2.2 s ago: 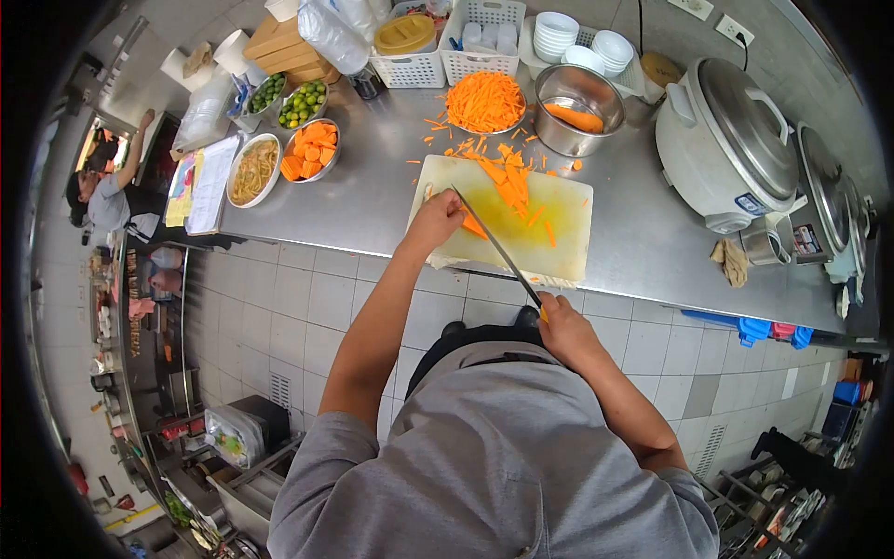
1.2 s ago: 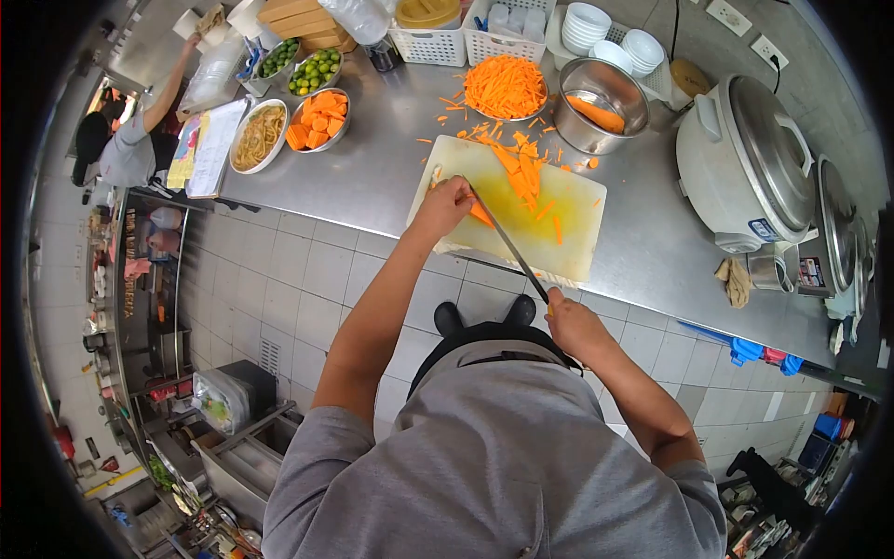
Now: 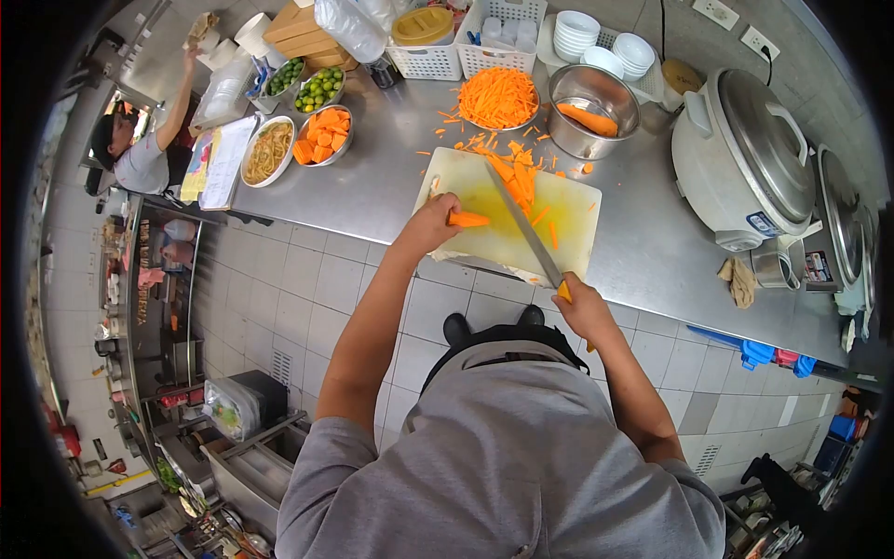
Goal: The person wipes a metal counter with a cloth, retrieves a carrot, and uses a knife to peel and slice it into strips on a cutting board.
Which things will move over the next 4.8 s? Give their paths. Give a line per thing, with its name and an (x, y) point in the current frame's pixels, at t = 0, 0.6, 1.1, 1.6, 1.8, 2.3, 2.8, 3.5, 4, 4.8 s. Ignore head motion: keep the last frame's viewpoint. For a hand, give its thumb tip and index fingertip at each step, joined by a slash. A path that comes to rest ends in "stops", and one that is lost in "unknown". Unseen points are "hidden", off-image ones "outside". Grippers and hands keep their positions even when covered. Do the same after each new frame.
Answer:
yellow-handled chef's knife: (536, 246) (536, 249) (562, 249) (551, 283) (523, 291) (483, 305) (480, 319) (476, 334) stops
left hand: (459, 230)/(454, 212) (447, 219)/(448, 215) (532, 228)/(538, 223) (466, 217)/(459, 213) (470, 224)/(466, 215) (469, 214)/(452, 223) stops
right hand: (556, 298)/(565, 280) (552, 302)/(553, 301) (574, 295)/(571, 299) (565, 326)/(561, 331) (534, 329)/(533, 339) (477, 340)/(473, 344) (472, 350)/(469, 355) (469, 355)/(470, 363) stops

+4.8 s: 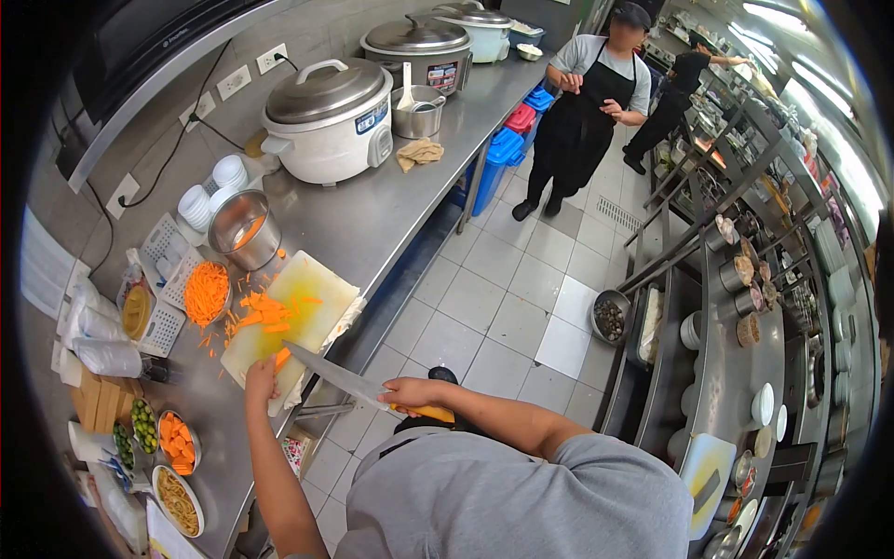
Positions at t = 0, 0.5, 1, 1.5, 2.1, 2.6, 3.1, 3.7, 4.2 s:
yellow-handled chef's knife: (358, 387) (361, 381) (358, 380) (359, 379) (350, 380) (351, 371) (352, 348) (353, 287) (354, 281)
carrot piece: (281, 358) (281, 358) (281, 357) (281, 356) (281, 355) (279, 355) (279, 359) (345, 415) (270, 403)
left hand: (272, 355)/(274, 374) (271, 356)/(274, 374) (271, 356)/(272, 374) (272, 355)/(273, 373) (273, 356)/(272, 376) (274, 357)/(272, 375) (282, 375)/(271, 370) (354, 413)/(352, 415) (279, 397)/(277, 406)
right hand: (378, 399)/(390, 404) (381, 392)/(393, 396) (380, 391)/(392, 396) (381, 391)/(392, 395) (377, 392)/(388, 396) (375, 379)/(385, 384) (382, 355)/(390, 358) (380, 295)/(386, 296) (382, 287)/(387, 285)

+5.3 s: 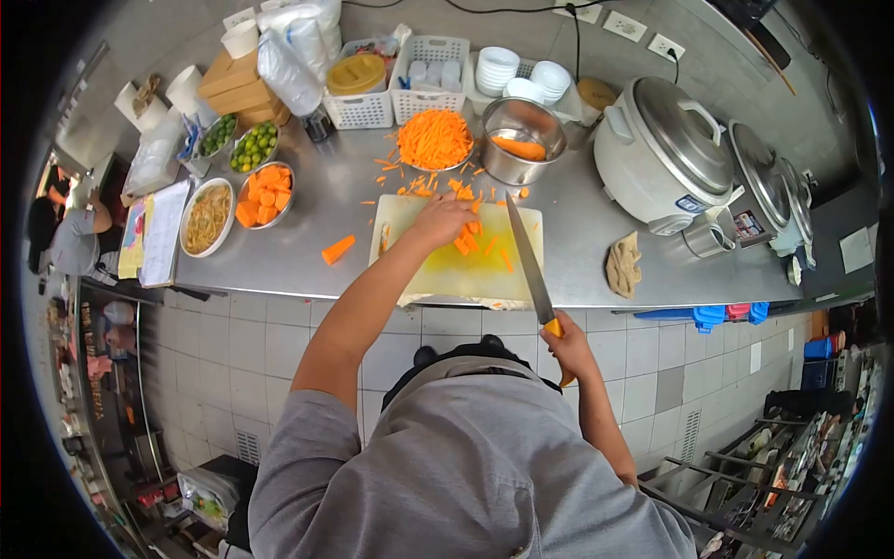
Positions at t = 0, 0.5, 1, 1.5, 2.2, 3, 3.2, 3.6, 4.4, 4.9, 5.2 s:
yellow-handled chef's knife: (535, 279) (565, 270) (549, 274) (505, 285) (599, 204) (560, 248) (529, 241) (515, 254) (540, 248) (521, 242) (521, 245)
stained white cutting board with handle slot: (458, 250) (458, 250) (458, 250) (458, 250) (458, 250) (458, 250) (458, 250) (456, 248) (402, 336) (378, 364) (320, 416)
bunch of carrot slices: (467, 235) (467, 235) (473, 237) (466, 235) (540, 127) (520, 142) stops
left hand: (459, 223)/(475, 215) (517, 146)/(515, 131) (492, 241)/(478, 214) (480, 226)/(462, 205) (557, 100)/(558, 91) (368, 295)/(374, 310) (378, 281)/(369, 277) (382, 248)/(364, 255) (350, 403)/(355, 396) (367, 456)/(369, 442) (427, 415)/(437, 408)
right hand: (542, 332)/(548, 315) (572, 320)/(577, 302) (566, 320)/(566, 289) (514, 313)/(514, 280) (607, 239)/(607, 206) (590, 298)/(585, 286) (556, 295)/(554, 281) (531, 302)/(534, 281) (562, 302)/(562, 291) (552, 289)/(550, 279) (557, 290)/(555, 282)

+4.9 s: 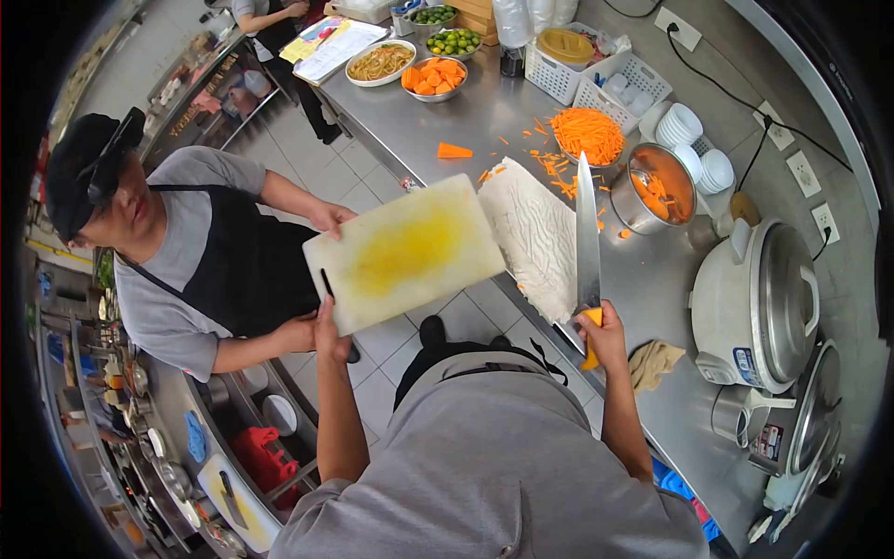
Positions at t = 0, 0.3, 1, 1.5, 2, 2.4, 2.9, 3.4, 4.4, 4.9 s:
yellow-handled chef's knife: (588, 259) (585, 259) (535, 244) (360, 182) (291, 188) (222, 304) (198, 426) (182, 454) (158, 409) (166, 431)
carrot piece: (454, 151) (454, 151) (451, 150) (291, 162) (227, 251) (222, 414) (243, 519) (250, 523) stops
stained white cutting board with handle slot: (405, 253) (329, 247) hidden hidden hidden hidden hidden hidden hidden hidden
black-handled cleaver: (232, 500) (232, 500) (232, 500) (232, 500) (232, 500) (232, 500) (232, 500) (232, 500) (189, 468) (195, 450)
left hand: (328, 299)/(340, 293) (400, 323)/(412, 327) (438, 158)/(436, 146) (286, 161)/(296, 155) (214, 259)/(224, 248) (219, 412)/(221, 413) (241, 517)/(243, 524) (224, 495)/(224, 505) (192, 464)/(187, 471) (189, 469)/(186, 472)
right hand: (579, 317)/(585, 309) (581, 319)/(586, 313) (522, 307)/(529, 301) (375, 221)/(388, 215) (318, 206)/(324, 200) (249, 291)/(249, 286) (209, 412)/(209, 408) (191, 448)/(192, 445) (172, 411)/(171, 408) (179, 430)/(179, 428)

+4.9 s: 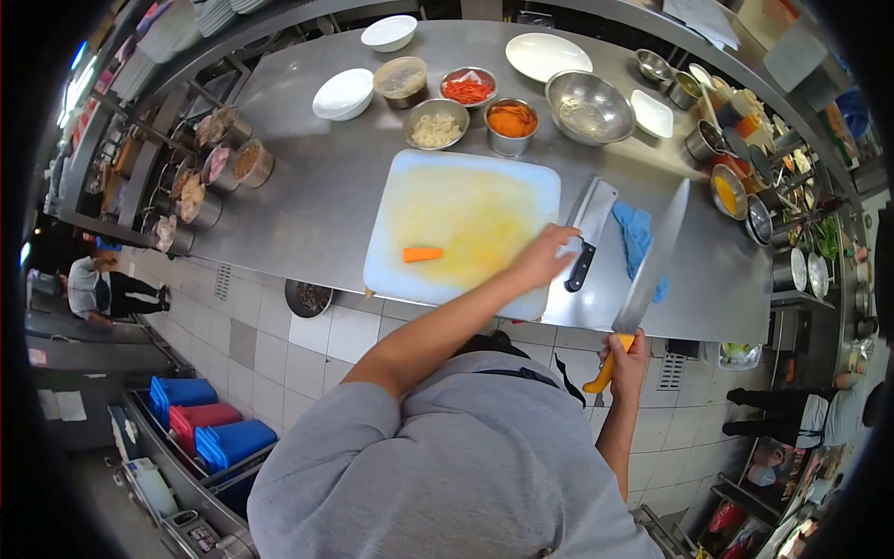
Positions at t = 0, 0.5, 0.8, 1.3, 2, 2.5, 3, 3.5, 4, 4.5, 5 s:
yellow-handled chef's knife: (644, 286) (530, 303) (503, 328) (495, 320) (491, 319) (485, 324) (482, 321) (478, 320) (475, 316) stops
carrot piece: (422, 254) (433, 249) (481, 273) stops
left hand: (569, 257)/(571, 233) (428, 254)/(424, 252) (473, 265)/(464, 266) (482, 275)/(460, 270) stops
right hand: (615, 333)/(619, 330) (524, 340)/(519, 345) (492, 349)/(487, 355) (484, 339)/(480, 343) (477, 337)/(475, 340) (471, 341)/(470, 346) (468, 337)/(465, 342) (466, 333)/(462, 337) (464, 328)/(458, 333) stops

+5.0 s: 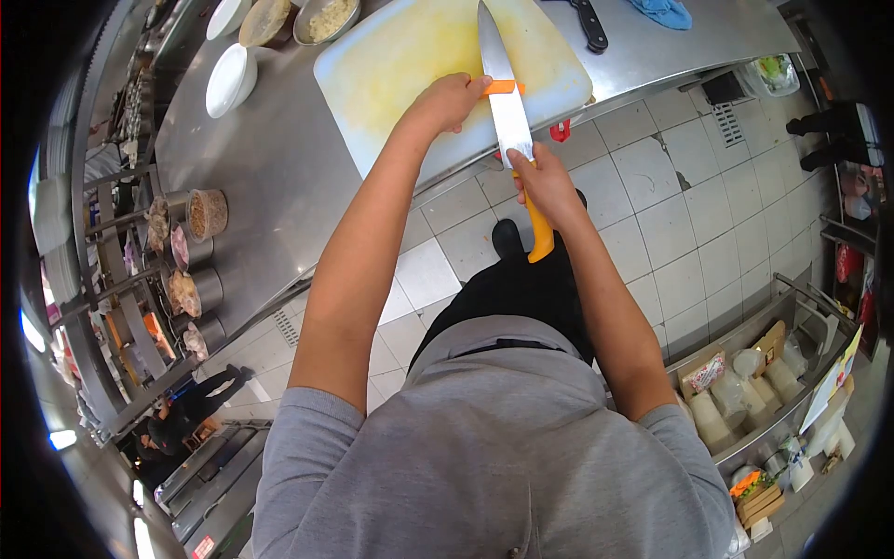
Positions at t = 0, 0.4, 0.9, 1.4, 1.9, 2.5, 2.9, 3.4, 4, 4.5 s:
yellow-handled chef's knife: (513, 127) (518, 144) (513, 139) (515, 139) (549, 155) (546, 161) (539, 154) (527, 142) (525, 144) (518, 139)
right hand: (510, 154)/(513, 164) (514, 177)/(520, 177) (511, 170)/(517, 169) (514, 171)/(519, 171) (544, 192)/(546, 192) (544, 199)/(545, 198) (536, 190)/(536, 189) (523, 175)/(524, 177) (519, 171)/(521, 172) (511, 166)/(514, 168)

